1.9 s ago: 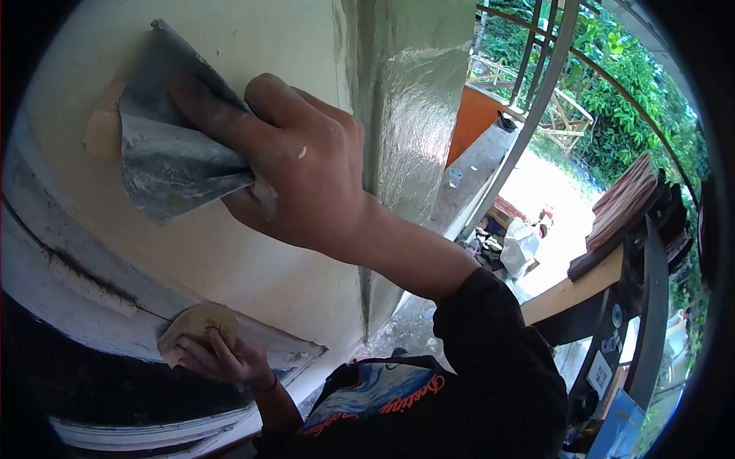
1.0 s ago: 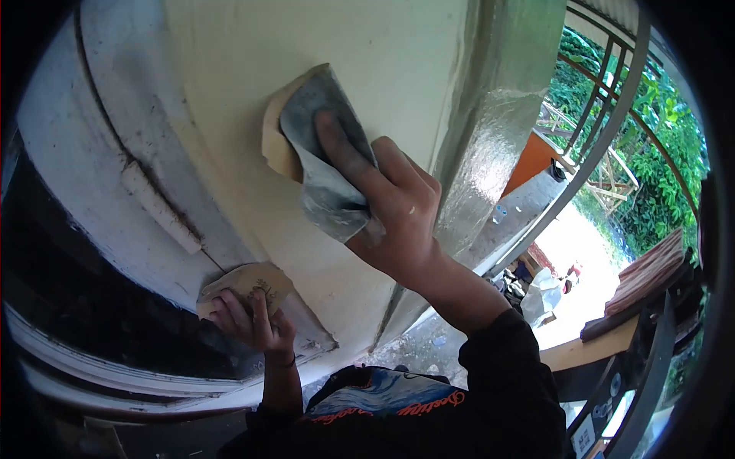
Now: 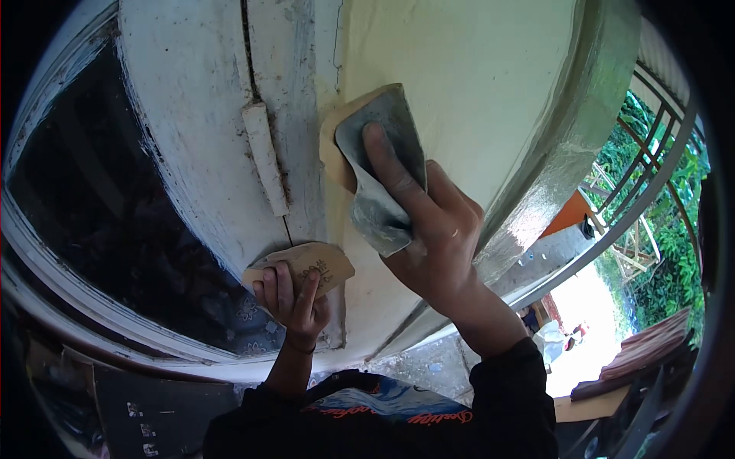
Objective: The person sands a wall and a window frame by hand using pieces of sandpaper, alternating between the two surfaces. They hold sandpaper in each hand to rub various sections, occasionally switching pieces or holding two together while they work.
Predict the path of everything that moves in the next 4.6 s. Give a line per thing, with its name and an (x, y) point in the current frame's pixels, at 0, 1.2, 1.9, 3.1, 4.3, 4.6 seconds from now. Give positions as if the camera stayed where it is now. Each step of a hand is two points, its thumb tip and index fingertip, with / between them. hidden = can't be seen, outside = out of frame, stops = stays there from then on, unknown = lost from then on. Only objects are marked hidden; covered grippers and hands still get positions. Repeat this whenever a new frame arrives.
large folded gray sandpaper: (374, 164) (419, 100) (471, 152) (477, 144) (416, 280) (419, 284)
small tan sandpaper with barcode: (300, 269) (303, 271) (300, 270) (299, 273) (356, 207) (384, 88)
left hand: (318, 294)/(314, 271) (315, 294)/(313, 273) (316, 293)/(316, 274) (314, 296)/(310, 275) (379, 243)/(368, 200) (428, 127)/(426, 55)
right hand: (394, 199)/(371, 135) (407, 157)/(416, 120) (455, 181)/(468, 118) (454, 185)/(482, 116) (406, 292)/(415, 266) (407, 296)/(416, 271)

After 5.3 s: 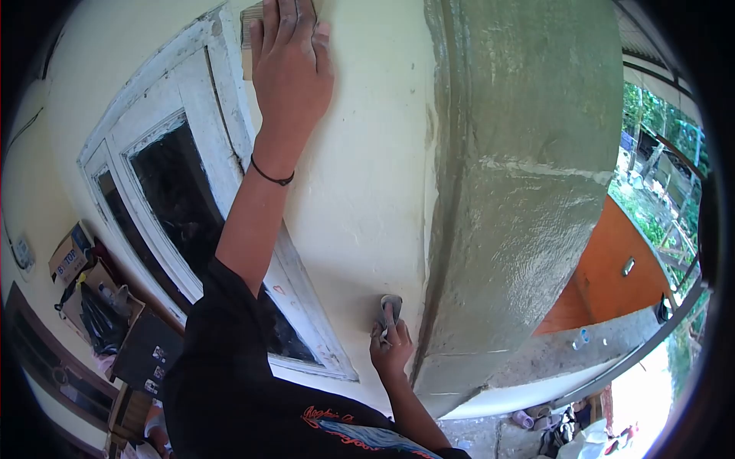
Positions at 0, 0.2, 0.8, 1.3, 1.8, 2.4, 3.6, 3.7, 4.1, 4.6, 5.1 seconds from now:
large folded gray sandpaper: (389, 316) (390, 316) (391, 321) (392, 321) (392, 321) (393, 324) (349, 254) (343, 254) (348, 246) (351, 246) (352, 274)
small tan sandpaper with barcode: (276, 32) (369, 85) outside outside outside outside outside outside hidden hidden hidden
left hand: (330, 30)/outside (401, 116)/(408, 71) outside outside outside outside (349, 11)/outside outside outside (370, 59)/(379, 23) (347, 15)/outside
right hand: (380, 328)/(389, 306) (378, 331)/(389, 310) (380, 333)/(391, 311) (381, 333)/(392, 312) (382, 331)/(395, 311) (382, 336)/(396, 314) (349, 271)/(351, 241) (343, 269)/(341, 238) (348, 260)/(342, 230) (352, 262)/(343, 233) (353, 290)/(345, 266)

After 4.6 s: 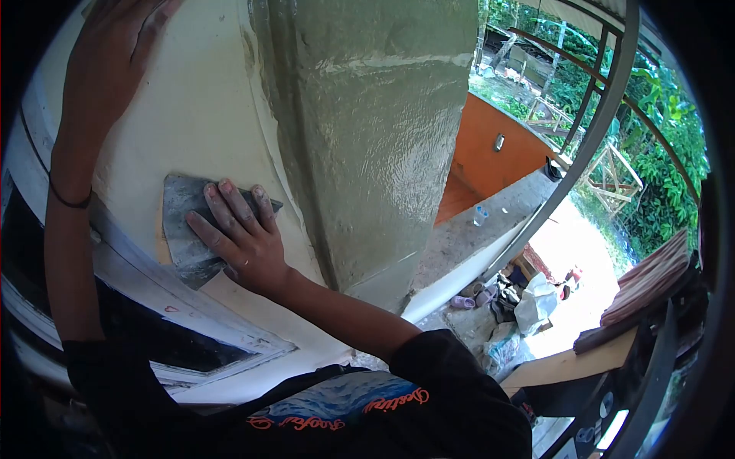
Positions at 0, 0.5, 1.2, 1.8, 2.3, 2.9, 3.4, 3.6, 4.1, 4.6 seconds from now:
large folded gray sandpaper: (207, 226) (225, 255) (229, 260) (231, 259) (232, 260) (233, 261) stops
right hand: (218, 243)/(191, 216) (236, 270)/(213, 251) (245, 274)/(219, 259) (244, 275)/(219, 260) unknown

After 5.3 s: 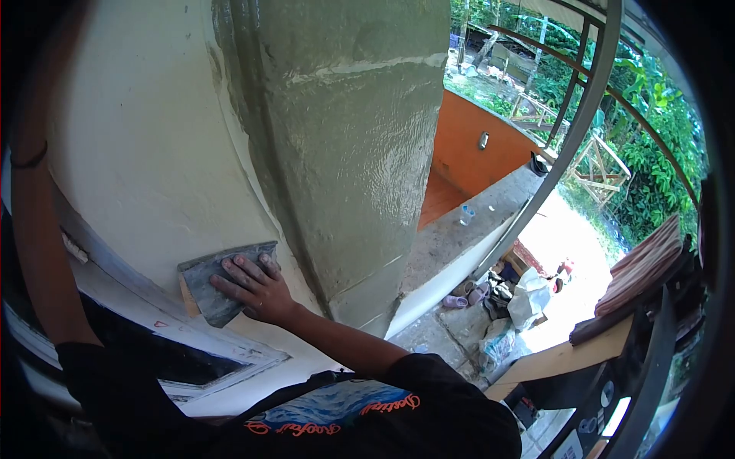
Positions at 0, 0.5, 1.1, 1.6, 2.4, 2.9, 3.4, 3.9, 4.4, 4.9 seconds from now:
large folded gray sandpaper: (224, 280) (225, 281) (228, 284) (228, 280) (247, 299) (247, 299) (248, 301) (249, 298) (233, 305) (239, 309)
small tan sandpaper with barcode: hidden hidden hidden hidden (141, 90) (179, 159) (208, 177) (114, 162) (108, 176) (102, 177)
right hand: (243, 296)/(215, 281) (244, 297)/(217, 280) (243, 300)/(219, 282) (242, 299)/(220, 275) (261, 314)/(237, 297) (260, 314)/(237, 296) (260, 315)/(237, 298) (243, 314)/(241, 286) (228, 321)/(222, 298) (232, 325)/(222, 303)

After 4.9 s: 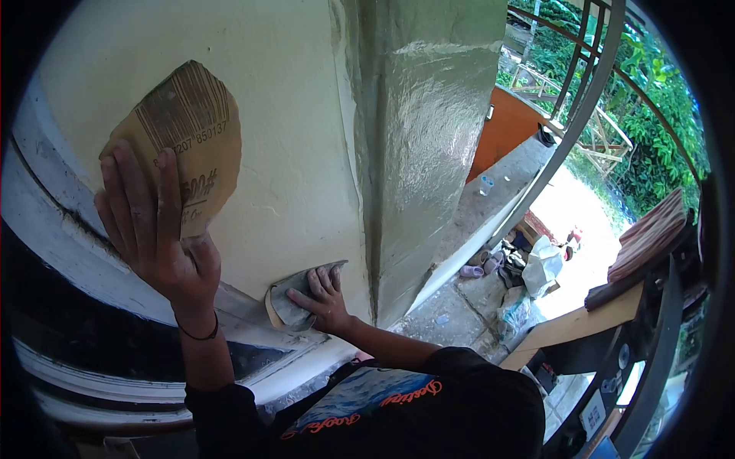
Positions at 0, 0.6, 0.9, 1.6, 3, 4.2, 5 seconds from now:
large folded gray sandpaper: (301, 295) (282, 273) (315, 291) (282, 241) (300, 284) (297, 272) (380, 327)
small tan sandpaper with barcode: (178, 147) (183, 160) (173, 187) (173, 158) (188, 176) (190, 180) (350, 325)
left hand: (197, 218)/(169, 145) (194, 215)/(172, 150) (198, 225)/(169, 155) (185, 231)/(161, 161) (197, 253)/(170, 175) (191, 252)/(174, 179) (352, 342)/(351, 330)
right hand: (293, 312)/(284, 291) (273, 297)/(264, 270) (303, 303)/(295, 284) (283, 280)/(267, 242) (294, 308)/(282, 279) (297, 291)/(280, 271) (385, 334)/(387, 334)

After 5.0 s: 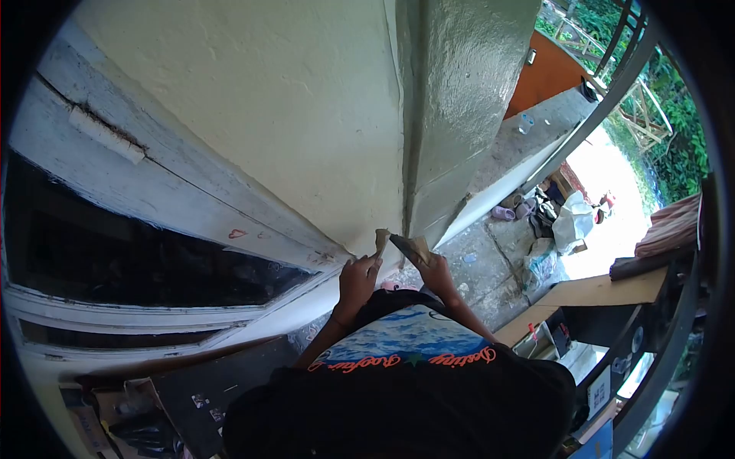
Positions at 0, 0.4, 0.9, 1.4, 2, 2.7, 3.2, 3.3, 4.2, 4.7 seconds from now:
large folded gray sandpaper: (411, 248) (407, 218) (410, 226) (368, 257) (343, 253) (235, 122) stops
small tan sandpaper with barcode: (380, 242) (361, 254) (354, 251) (366, 247) (393, 248) (368, 243) (365, 231) (358, 228) (351, 198) (351, 214)
left hand: (382, 260)/(381, 247) (351, 257)/(358, 260) (335, 254)/(356, 243) (351, 253)/(352, 271) (350, 259)/(341, 240) (275, 158)/(270, 116) (277, 152)/(261, 113) (274, 147)/(259, 109) unknown
right hand: (416, 256)/(418, 257) (426, 212)/(414, 207) (429, 219)/(416, 216) (406, 231)/(394, 224) (398, 246)/(404, 241) (367, 240)/(368, 235) (354, 241)/(361, 236) (350, 225)/(348, 224) (348, 223)/(336, 196) (345, 236)/(325, 224)

